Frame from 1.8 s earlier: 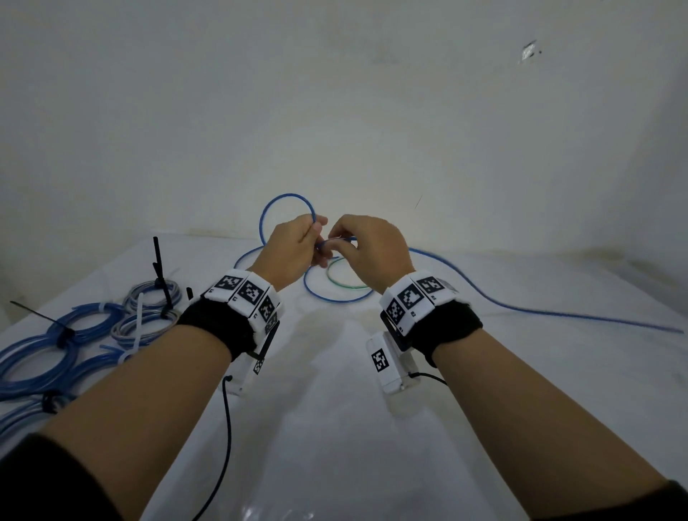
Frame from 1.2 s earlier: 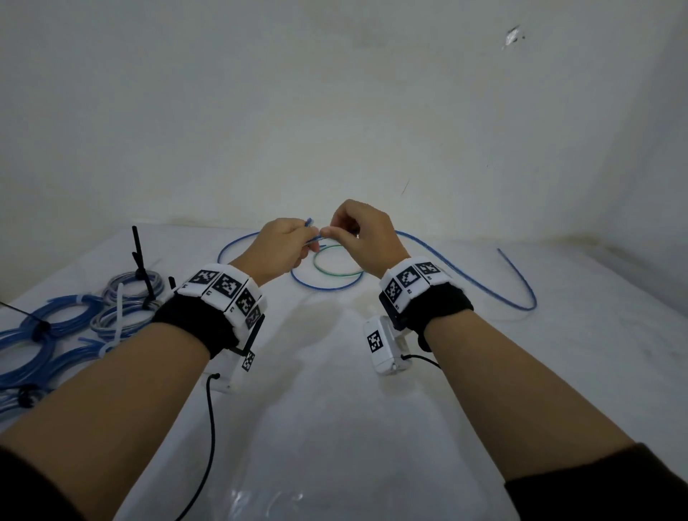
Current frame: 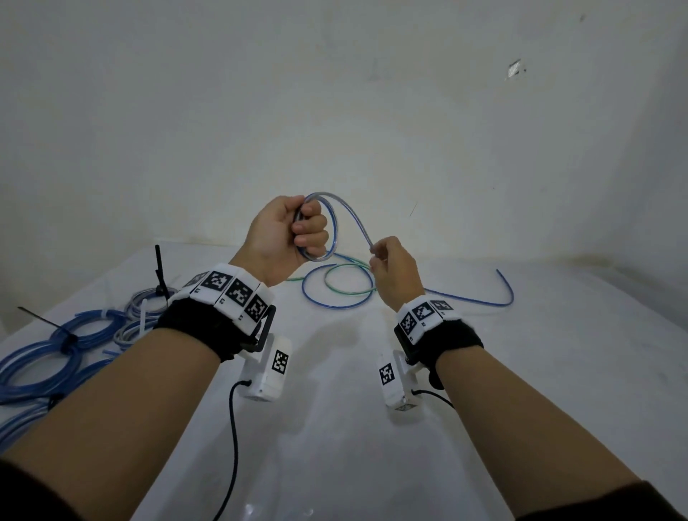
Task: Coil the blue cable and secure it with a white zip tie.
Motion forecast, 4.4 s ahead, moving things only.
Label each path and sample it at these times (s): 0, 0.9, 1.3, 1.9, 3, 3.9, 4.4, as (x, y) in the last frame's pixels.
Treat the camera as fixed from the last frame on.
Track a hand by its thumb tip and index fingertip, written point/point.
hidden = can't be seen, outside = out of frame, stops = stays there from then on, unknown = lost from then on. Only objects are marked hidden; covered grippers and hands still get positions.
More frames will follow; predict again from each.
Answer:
blue cable: (326, 223) (307, 217) (310, 231) (341, 258) (330, 234) (330, 241) (327, 255)
left hand: (307, 199)/(304, 213) (325, 205)/(324, 227) (332, 229)/(331, 245) (337, 244)/(334, 271) (310, 198)/(316, 221) (339, 216)/(346, 238) (341, 243)/(344, 264)
right hand: (376, 255)/(372, 252) (335, 264)/(327, 270) (349, 274)/(337, 262) (346, 243)/(367, 255) (392, 263)/(383, 263) (358, 297)/(341, 280) (355, 306)/(330, 300)

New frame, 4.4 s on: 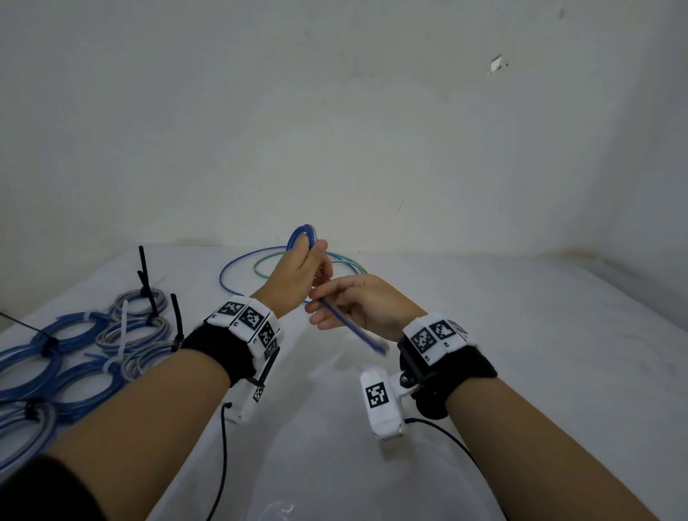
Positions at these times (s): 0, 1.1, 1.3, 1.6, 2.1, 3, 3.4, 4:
blue cable: (307, 252) (335, 279) (337, 278) (336, 259) (309, 243) (341, 274) (344, 287) (353, 288)
left hand: (322, 240)/(326, 261) (347, 251)/(318, 270) (345, 253)/(325, 273) (318, 221)/(321, 252) (285, 202)/(304, 230) (336, 237)/(341, 282) (338, 263)/(344, 285) (348, 265)/(359, 274)
right hand: (336, 303)/(311, 297) (365, 255)/(361, 251) (362, 246)/(358, 244) (368, 268)/(359, 259) (335, 299)/(324, 286) (327, 281)/(342, 239) (337, 275)/(340, 256) (359, 261)/(361, 259)

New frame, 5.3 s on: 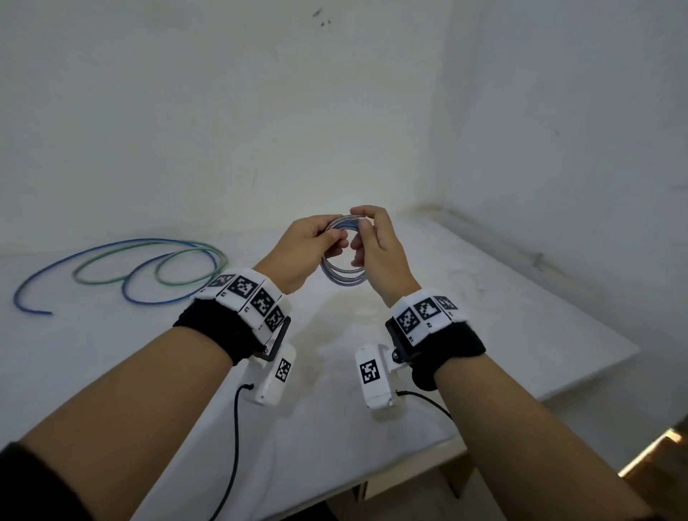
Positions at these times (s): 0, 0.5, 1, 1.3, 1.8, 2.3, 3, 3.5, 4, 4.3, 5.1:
blue cable: (345, 251) (401, 255) (442, 270) (446, 268) (437, 267) (419, 271) (329, 256) (264, 277) (249, 281) (255, 277) (235, 264)
white zip tie: hidden hidden hidden hidden hidden hidden (348, 242) (273, 247) (273, 218) (283, 213) (238, 219)
left hand: (340, 231)/(356, 220) (392, 230)/(398, 246) (439, 240)/(440, 254) (438, 236)/(442, 235) (431, 239)/(433, 247) (417, 241)/(421, 244) (312, 225)/(319, 225) (255, 245)/(265, 255) (239, 246)/(249, 250) (245, 237)/(251, 232) (228, 227)/(232, 220)
right hand: (367, 222)/(354, 211) (416, 251)/(412, 255) (450, 265)/(446, 267) (451, 261)/(453, 269) (481, 303)/(484, 303) (468, 312)/(470, 313) (355, 246)/(351, 248) (279, 249)/(279, 253) (262, 243)/(275, 204) (274, 224)/(269, 220) (242, 225)/(247, 229)

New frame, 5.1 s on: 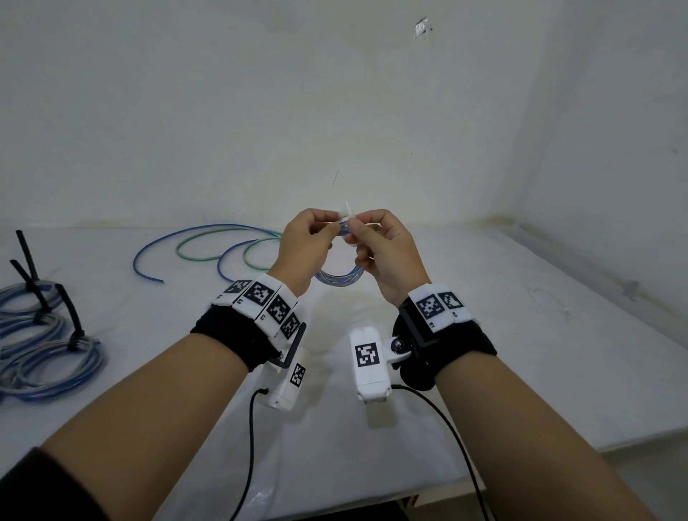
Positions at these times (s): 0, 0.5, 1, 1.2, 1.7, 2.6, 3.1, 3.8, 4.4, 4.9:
blue cable: (339, 257) (326, 253) (319, 253) (318, 253) (315, 256) (301, 260) (303, 266) (312, 277) (320, 267) (321, 265)
white zip tie: (347, 215) (335, 216) (328, 215) (326, 215) (327, 217) (320, 229) (316, 247) (323, 243) (330, 225) (331, 229)
left hand: (334, 221)/(338, 215) (325, 214)/(329, 210) (320, 214)/(324, 211) (318, 214)/(323, 213) (317, 216)/(321, 215) (308, 225)/(312, 226) (306, 232)/(313, 233) (311, 236)/(320, 238) (321, 229)/(324, 230) (324, 229)/(324, 232)
right hand: (353, 220)/(358, 225) (344, 223)/(346, 235) (339, 221)/(339, 233) (337, 223)/(337, 234) (335, 224)/(334, 237) (322, 219)/(324, 235) (321, 224)/(318, 229) (333, 225)/(332, 229) (332, 210)/(329, 224) (331, 222)/(331, 228)

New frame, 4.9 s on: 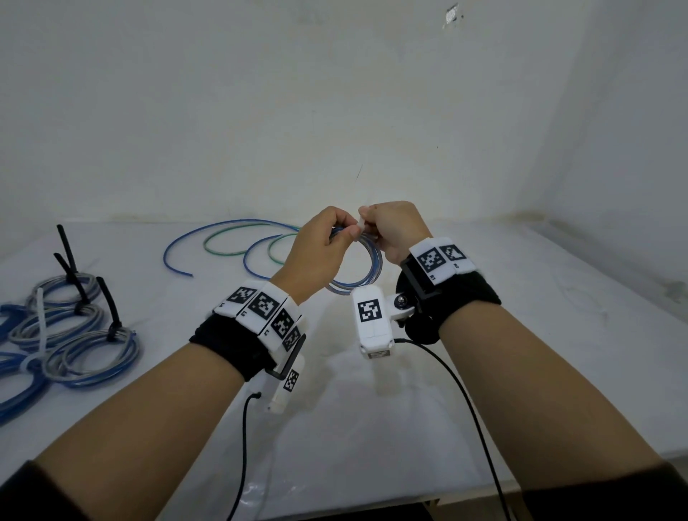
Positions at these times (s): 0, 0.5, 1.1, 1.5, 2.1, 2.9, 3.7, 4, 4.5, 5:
blue cable: (353, 261) (350, 258) (329, 239) (305, 237) (196, 245) (142, 292) (142, 298) stops
white zip tie: (361, 224) (356, 220) (327, 203) (270, 198) (177, 190) (127, 274) (145, 277) (151, 278) stops
blue cable: (246, 234) (246, 234) (246, 234) (246, 234) (246, 234) (246, 234) (202, 200) (296, 191) (358, 142) (345, 154)
left hand: (354, 224)/(355, 228) (350, 217)/(350, 223) (321, 196)/(321, 197) (299, 196)/(298, 216) (168, 215)/(183, 223) (105, 214)/(110, 216) (271, 234)/(276, 228) (293, 229)/(297, 233) (323, 164)/(330, 181) (322, 176)/(312, 189)
right hand: (360, 217)/(361, 224) (358, 216)/(357, 224) (351, 199)/(332, 226) (303, 220)/(299, 239) (221, 237)/(212, 251) (157, 282)/(158, 281) (292, 243)/(292, 243) (343, 191)/(340, 193) (399, 188)/(389, 180) (351, 227)/(342, 231)

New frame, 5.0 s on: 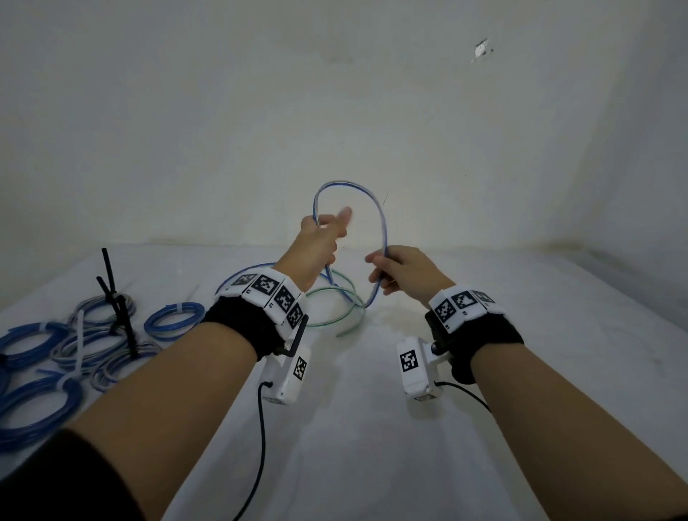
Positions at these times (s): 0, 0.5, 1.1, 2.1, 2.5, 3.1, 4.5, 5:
blue cable: (371, 199) (334, 241) (296, 250) (316, 230) (361, 217) (364, 172) (337, 262) (355, 237)
green cable: (335, 303) (335, 303) (320, 287) (384, 286) (382, 291) stops
left hand: (348, 209)/(337, 221) (335, 241)/(325, 232) (301, 240)/(287, 240) (317, 218)/(299, 220) (314, 210)/(321, 200) (333, 212)/(351, 223) (319, 235)/(324, 265) (334, 238)/(329, 260)
right hand: (375, 258)/(366, 262) (324, 273)/(320, 278) (343, 284)/(345, 284) (399, 266)/(404, 280) (352, 243)/(344, 242) (375, 225)/(397, 172) (357, 260)/(357, 260) (384, 246)/(374, 228)

